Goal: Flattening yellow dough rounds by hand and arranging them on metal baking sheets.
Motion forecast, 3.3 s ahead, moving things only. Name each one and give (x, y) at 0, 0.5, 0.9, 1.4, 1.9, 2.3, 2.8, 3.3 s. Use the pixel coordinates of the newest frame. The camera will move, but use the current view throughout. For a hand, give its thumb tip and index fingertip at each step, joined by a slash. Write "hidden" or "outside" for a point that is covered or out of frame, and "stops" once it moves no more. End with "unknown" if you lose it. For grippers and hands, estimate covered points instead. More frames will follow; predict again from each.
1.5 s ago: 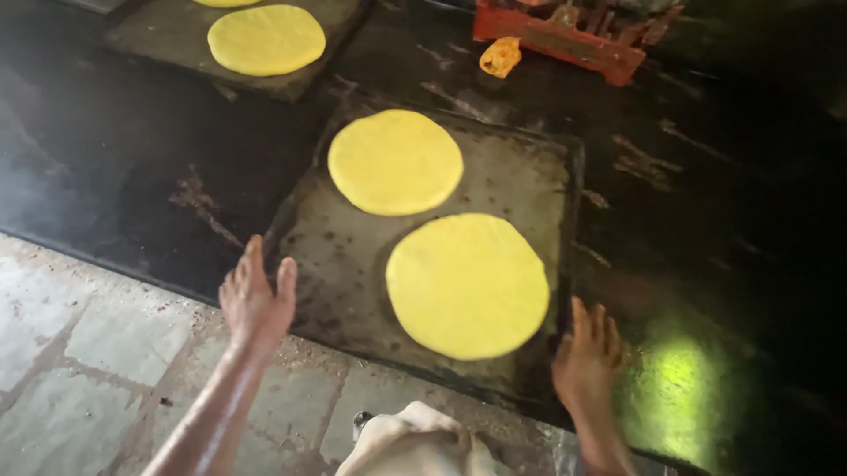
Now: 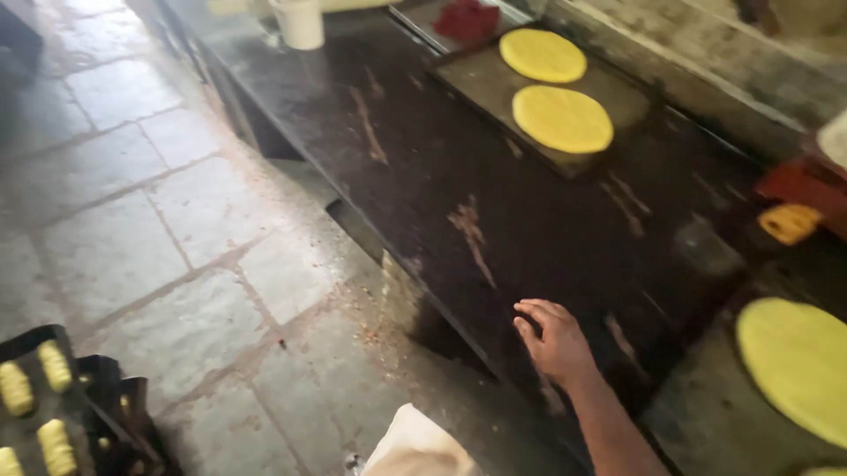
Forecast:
metal baking sheet with two yellow dough rounds: (774, 397) (774, 397) (774, 397) (774, 397) (774, 397) (774, 397) outside (842, 442)
metal baking sheet with two yellow dough rounds: (549, 94) (549, 94) (550, 83) (515, 111) (507, 196) (520, 214) (554, 231) (552, 233)
right hand: (520, 318)/(521, 303) (520, 177)/(530, 163) (524, 153)/(537, 153) (499, 199)/(512, 208) (478, 324)/(494, 336) (548, 371)/(556, 373) (645, 419)/(645, 436) (625, 445)/(622, 470)

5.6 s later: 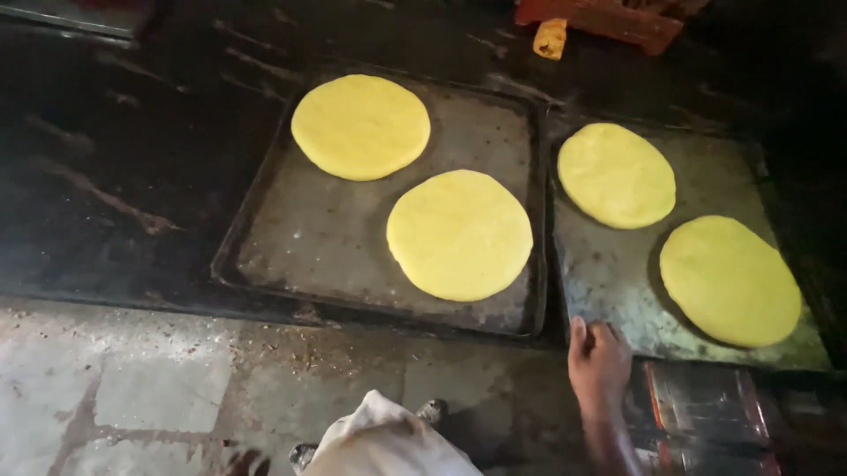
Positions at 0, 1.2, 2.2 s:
metal baking sheet with two yellow dough rounds: (397, 196) (416, 185) (417, 188)
left hand: (266, 466)/(259, 456) (417, 296)/(404, 303) (417, 287)/(405, 298)
right hand: (576, 320)/(584, 340) (574, 311)/(574, 315) (582, 301)/(588, 308)

